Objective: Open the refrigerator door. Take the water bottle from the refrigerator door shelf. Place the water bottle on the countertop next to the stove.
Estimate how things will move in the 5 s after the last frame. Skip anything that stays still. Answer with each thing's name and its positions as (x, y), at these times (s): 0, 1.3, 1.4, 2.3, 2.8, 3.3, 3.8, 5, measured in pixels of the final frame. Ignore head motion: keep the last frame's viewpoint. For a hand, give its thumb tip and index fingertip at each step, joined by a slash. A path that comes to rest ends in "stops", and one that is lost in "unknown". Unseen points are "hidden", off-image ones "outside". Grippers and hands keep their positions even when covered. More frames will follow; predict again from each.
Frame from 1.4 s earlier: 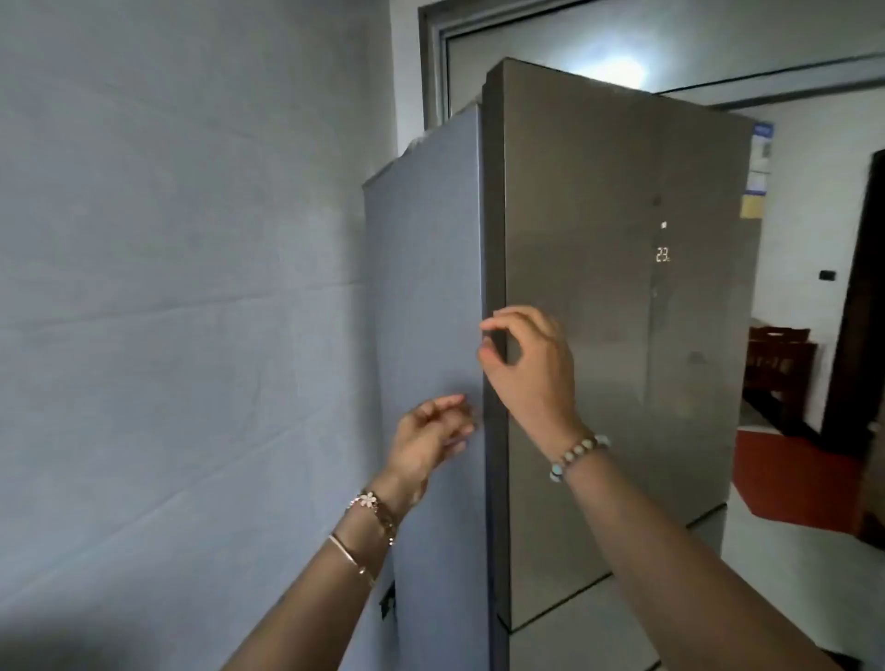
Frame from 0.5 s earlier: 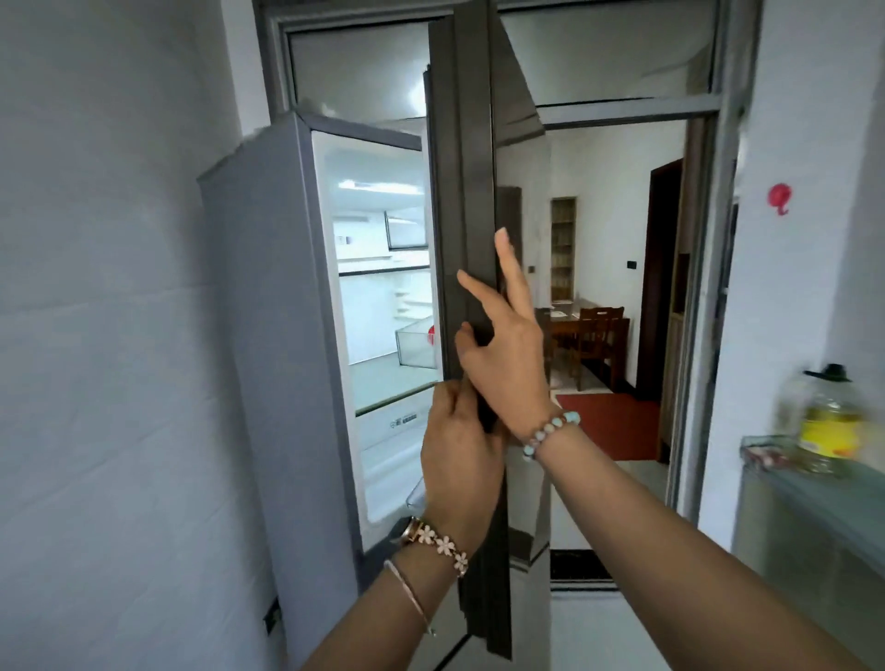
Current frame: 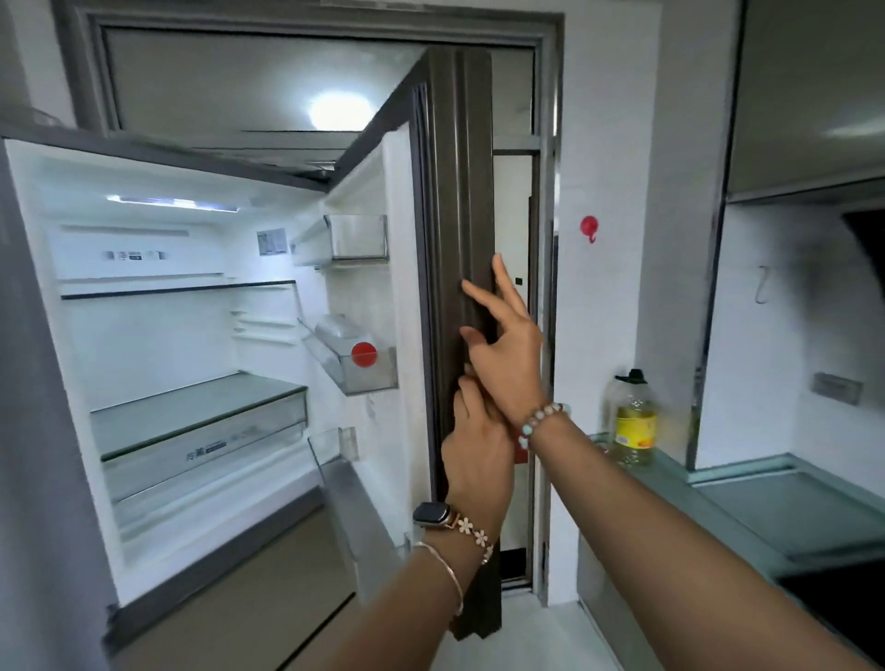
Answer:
gray upper refrigerator door: (404, 346) (476, 317) (486, 315) stops
clear unlabeled water bottle with red cap: (343, 343) (343, 343) (343, 343) (447, 327) (437, 285) (364, 330) (200, 430) hidden
left hand: (505, 422)/(478, 388) (622, 347)/(610, 316) (627, 342)/(627, 316) (455, 324)/(444, 315) (440, 290)/(414, 267) (362, 354)/(364, 362) (247, 454)/(263, 464) unknown
right hand: (469, 332)/(462, 287) (594, 289)/(586, 269) (603, 276)/(593, 266) (509, 326)/(499, 310) (506, 282)/(504, 268) (413, 274)/(408, 273) (266, 337)/(257, 333) unknown

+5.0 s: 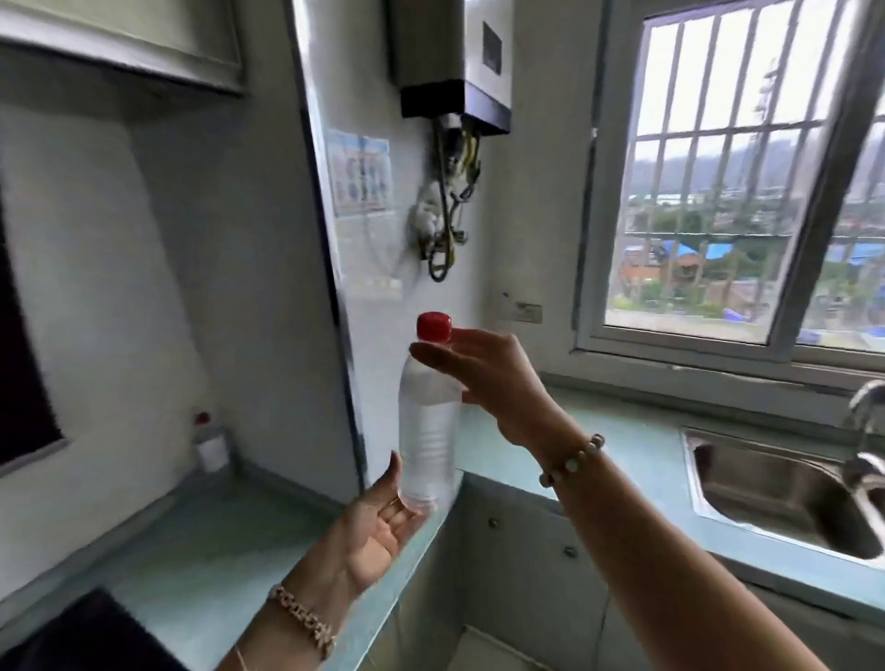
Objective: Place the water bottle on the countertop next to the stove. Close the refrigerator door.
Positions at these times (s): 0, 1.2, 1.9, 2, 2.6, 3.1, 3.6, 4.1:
clear unlabeled water bottle with red cap: (430, 415) (292, 562) (274, 519) (274, 519) hidden hidden hidden hidden
left hand: (401, 467)/(418, 477) (289, 612)/(294, 611) (199, 313)/(237, 310) (210, 300)/(251, 299) (705, 259)/(756, 261) unknown
right hand: (413, 353)/(418, 343) (270, 552)/(280, 534) (344, 285)/(328, 283) (356, 276)/(339, 273) outside unknown

